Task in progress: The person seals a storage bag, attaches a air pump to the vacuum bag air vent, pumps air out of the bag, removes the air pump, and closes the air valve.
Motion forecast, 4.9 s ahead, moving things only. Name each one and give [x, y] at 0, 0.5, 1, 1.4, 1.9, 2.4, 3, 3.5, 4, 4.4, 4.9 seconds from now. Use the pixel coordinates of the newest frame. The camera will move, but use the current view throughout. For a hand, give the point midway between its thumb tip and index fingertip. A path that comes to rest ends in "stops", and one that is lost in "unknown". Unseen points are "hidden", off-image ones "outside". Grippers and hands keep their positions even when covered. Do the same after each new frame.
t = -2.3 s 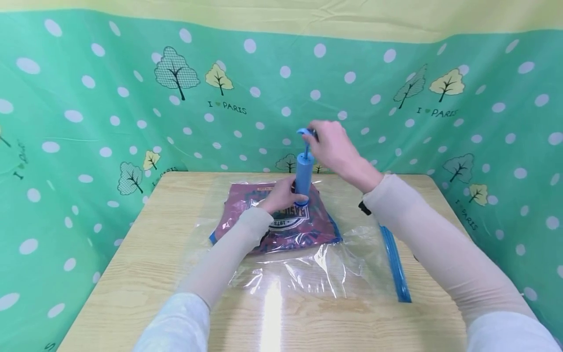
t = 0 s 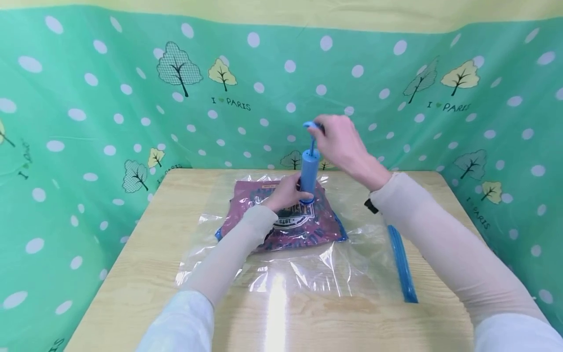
right hand: [307, 129] [316, 73] [310, 137] [308, 149] [304, 129] [308, 135] [308, 146] [306, 151] [304, 160] stops

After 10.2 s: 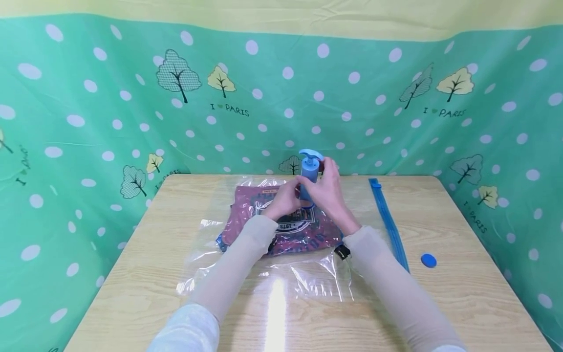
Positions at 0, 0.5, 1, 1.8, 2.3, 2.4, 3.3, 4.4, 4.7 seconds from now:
left hand: [307, 193] [306, 195] [309, 192] [308, 193] [307, 193] [308, 192] [308, 192] [302, 191] [289, 187]

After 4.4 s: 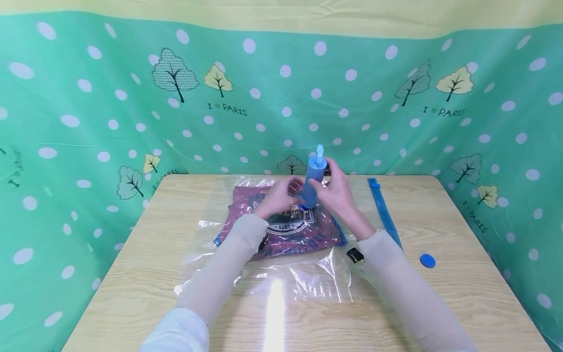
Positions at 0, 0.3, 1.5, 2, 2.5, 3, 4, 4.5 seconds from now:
blue hand air pump: [314, 181] [316, 182] [334, 186] [343, 189] [352, 195] [365, 197] [391, 201] [410, 197]
left hand: [301, 191] [288, 188] [197, 216] [199, 225] stops
right hand: [312, 168] [314, 169] [336, 173] [346, 178] [357, 182] [370, 187] [400, 187] [421, 184]

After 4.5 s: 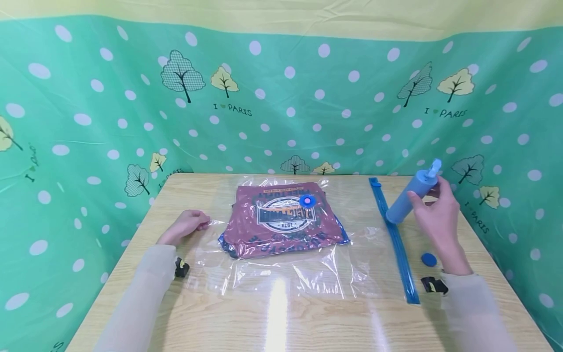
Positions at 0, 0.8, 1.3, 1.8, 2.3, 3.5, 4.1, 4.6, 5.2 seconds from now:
blue hand air pump: [412, 196] [431, 202] [433, 202] stops
round blue valve cap: [428, 259] [428, 259] [428, 259] [428, 259] [428, 259] [426, 259] [423, 256] [410, 238] [382, 221]
right hand: [422, 183] [441, 189] [444, 191] [446, 193] [452, 214] [422, 259] [419, 256] [405, 239] [377, 221]

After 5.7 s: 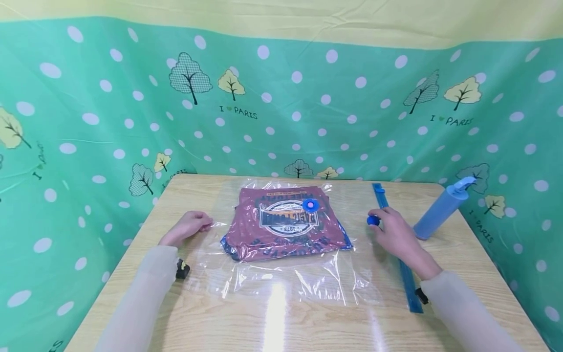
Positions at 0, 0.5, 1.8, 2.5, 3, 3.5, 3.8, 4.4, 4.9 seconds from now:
round blue valve cap: [374, 221] [359, 215] [318, 206] [310, 206] stops
right hand: [369, 220] [355, 216] [314, 206] [306, 206] stops

